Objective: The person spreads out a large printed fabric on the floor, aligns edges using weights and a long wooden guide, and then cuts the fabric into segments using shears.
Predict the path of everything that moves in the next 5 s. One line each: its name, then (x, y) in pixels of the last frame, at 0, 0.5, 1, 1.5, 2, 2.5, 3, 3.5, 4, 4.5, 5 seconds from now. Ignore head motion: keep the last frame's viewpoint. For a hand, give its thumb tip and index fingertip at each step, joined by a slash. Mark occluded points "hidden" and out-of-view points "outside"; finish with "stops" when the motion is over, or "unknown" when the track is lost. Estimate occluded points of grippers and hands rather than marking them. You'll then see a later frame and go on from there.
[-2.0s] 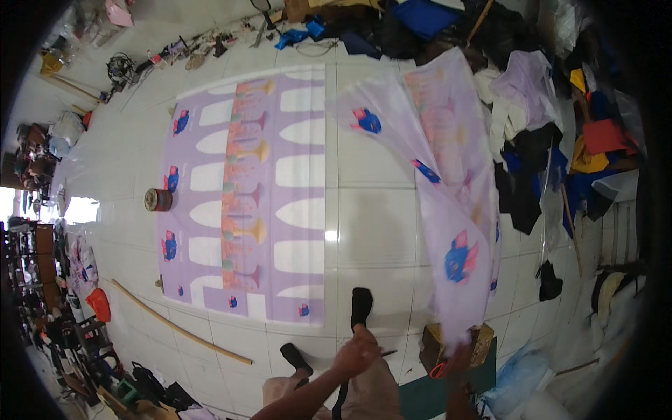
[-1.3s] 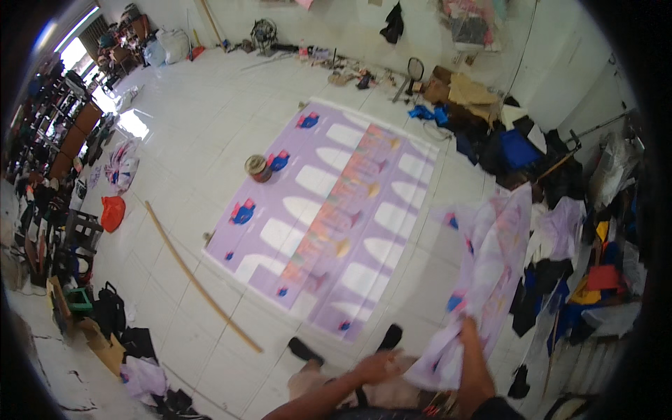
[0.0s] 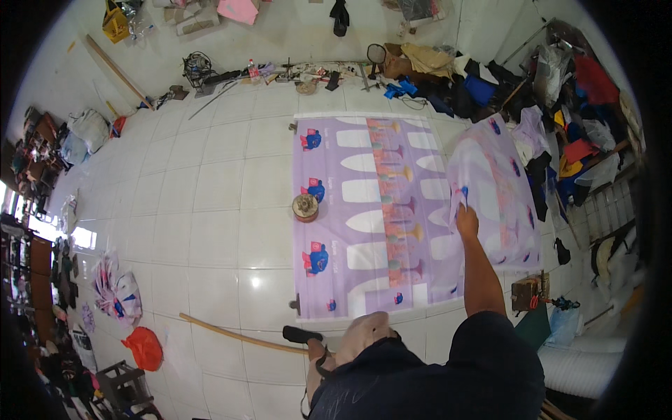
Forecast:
long purple printed fabric sheet: (496, 194) (459, 181) (445, 137) (421, 127) (380, 211) (381, 202) (382, 200) (383, 207) (381, 187) (370, 180) (372, 199)
left hand: (238, 405)/(239, 404) (131, 285)/(129, 281) (210, 174)/(212, 175) (399, 145)/(406, 180) (350, 114)/(356, 117) (317, 131)/(319, 131) (312, 133)/(314, 127) (313, 140)/(317, 139) (312, 144)/(315, 137) (309, 123)/(305, 117) (314, 160)/(314, 165)
right hand: (460, 203)/(462, 209) (422, 217)/(429, 226) (417, 167)/(425, 175) (404, 157)/(415, 154) (331, 287)/(339, 284) (314, 302)/(319, 302) (306, 293)/(311, 295) (307, 299)/(311, 301) (304, 304)/(305, 307) (302, 269)/(319, 269) (299, 210)/(305, 212)

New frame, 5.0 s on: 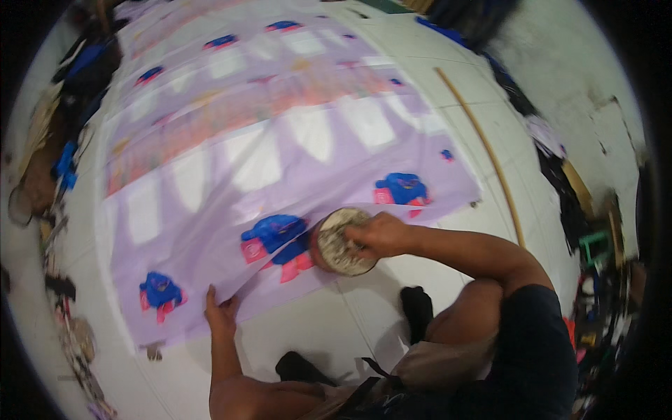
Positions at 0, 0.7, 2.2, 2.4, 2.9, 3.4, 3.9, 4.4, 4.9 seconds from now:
long purple printed fabric sheet: (257, 136) (284, 120) (319, 118) (315, 122) (354, 132) (329, 119) (383, 115) (399, 121) (406, 119)
red cement-filled can weight: (342, 243) (376, 308) (380, 293) stops
left hand: (206, 289)/(215, 287) (217, 289)/(223, 288) (197, 285)/(203, 285) (188, 270)/(192, 267) (159, 276)/(163, 271) (195, 286)/(197, 287) (329, 204)/(331, 186) (418, 215)/(417, 197) (429, 208)/(430, 194)
right hand: (354, 256)/(354, 240) (378, 312)/(373, 294) (448, 194)/(448, 198) (451, 172)/(451, 177) (498, 140)/(495, 142) (451, 186)/(452, 189) (450, 190)/(451, 193) (452, 188)/(453, 192) (455, 180)/(457, 187)

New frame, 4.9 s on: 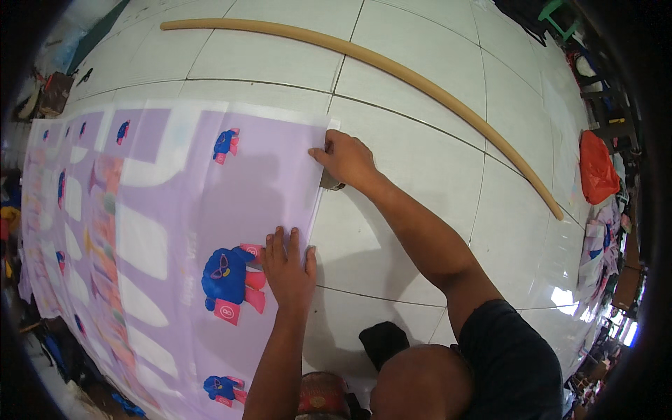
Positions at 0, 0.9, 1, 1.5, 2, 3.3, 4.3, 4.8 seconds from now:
long purple printed fabric sheet: (152, 241) (198, 298) stops
large metal bulldog clip: (331, 182) (338, 173) (335, 174) (341, 180) (343, 213) (322, 169) (334, 164) (334, 164)
left hand: (310, 250)/(293, 230) (305, 246)/(298, 229) (303, 246)/(296, 229) (304, 242)/(294, 228) (303, 241)/(297, 229) (307, 240)/(298, 230) (264, 414)/(247, 411) (265, 408)/(251, 404)
right hand: (314, 152)/(328, 152) (326, 177)/(340, 178) (323, 174)/(339, 184) (352, 181)/(354, 192) (359, 213)/(367, 226) (330, 168)/(345, 180) (314, 330)/(297, 326) (287, 331)/(270, 329)

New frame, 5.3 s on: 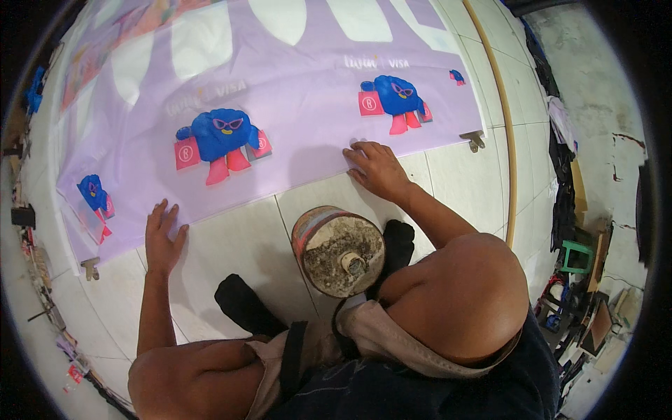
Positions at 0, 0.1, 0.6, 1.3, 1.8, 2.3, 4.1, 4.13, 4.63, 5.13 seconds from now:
long purple printed fabric sheet: (257, 94) (257, 94) (257, 94) (257, 94) (257, 94) (257, 94) (182, 109) (180, 109) (169, 114) (138, 110)
red cement-filled can weight: (338, 251) (338, 251) (338, 251) (329, 238) (295, 148) (285, 146) (277, 152) stops
left hand: (181, 228)/(174, 207) (180, 229)/(173, 209) (180, 228)/(174, 210) (185, 225)/(178, 210) (189, 222)/(181, 207) (116, 234)/(108, 220) (76, 251)/(71, 249) stops
right hand: (354, 172)/(349, 151) (354, 173)/(348, 152) (356, 171)/(349, 151) (354, 254)/(358, 231) (320, 155)/(327, 131) (317, 161)/(303, 121) (177, 231)/(166, 219) (177, 231)/(167, 220) (180, 228)/(171, 220) (184, 228)/(173, 219)

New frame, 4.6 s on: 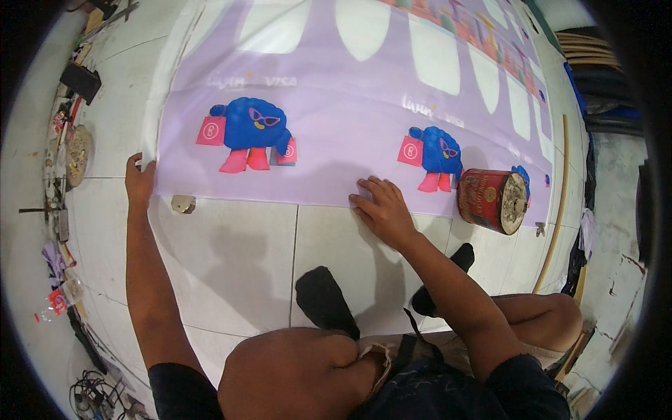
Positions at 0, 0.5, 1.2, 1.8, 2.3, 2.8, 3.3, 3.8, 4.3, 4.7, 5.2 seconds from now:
long purple printed fabric sheet: (368, 94) (352, 71) (367, 89) (367, 89) (367, 89) (367, 89) (338, 44) (338, 29) (357, 46) stops
large metal bulldog clip: (183, 204) (183, 204) (181, 205) (180, 237) (183, 272) (183, 272) (183, 272) (183, 272) (183, 272) (180, 268) (279, 246)
left hand: (151, 162)/(141, 154) (155, 164)/(142, 157) (183, 203)/(187, 214) (172, 246)/(163, 250) (206, 199)/(201, 179) (214, 198)/(210, 179) (178, 172)/(171, 160) (165, 158)/(149, 153) (145, 232)/(137, 240) (183, 266)/(186, 266) (278, 255)/(279, 250)
right hand: (361, 209)/(356, 198) (364, 211)/(358, 197) (363, 210)/(356, 196) (363, 207)/(357, 195) (358, 208)/(352, 197) (358, 209)/(352, 194) (316, 214)/(306, 191) (321, 217)/(310, 189) (316, 219)/(307, 190) (316, 220)/(306, 190) (320, 216)/(305, 190)

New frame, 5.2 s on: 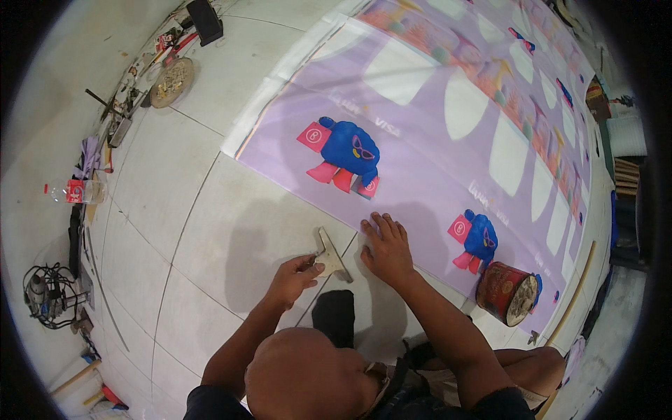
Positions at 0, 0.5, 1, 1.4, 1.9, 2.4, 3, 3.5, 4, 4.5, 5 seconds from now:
large metal bulldog clip: (330, 257) (352, 240) (305, 197) (284, 181) (269, 176) (279, 185) stops
left hand: (322, 264)/(321, 261) (339, 243)/(339, 248) (294, 200)/(294, 207) (274, 186)/(273, 192) (265, 179)/(258, 184) (275, 388)/(273, 363) outside outside outside (611, 343)/(606, 332) (604, 293)/(601, 284)
right hand: (368, 249)/(367, 222) (378, 243)/(368, 223) (384, 240)/(372, 212) (387, 239)/(374, 213) (383, 242)/(371, 213) (507, 360)/(507, 332) outside/(447, 419) outside outside outside unknown

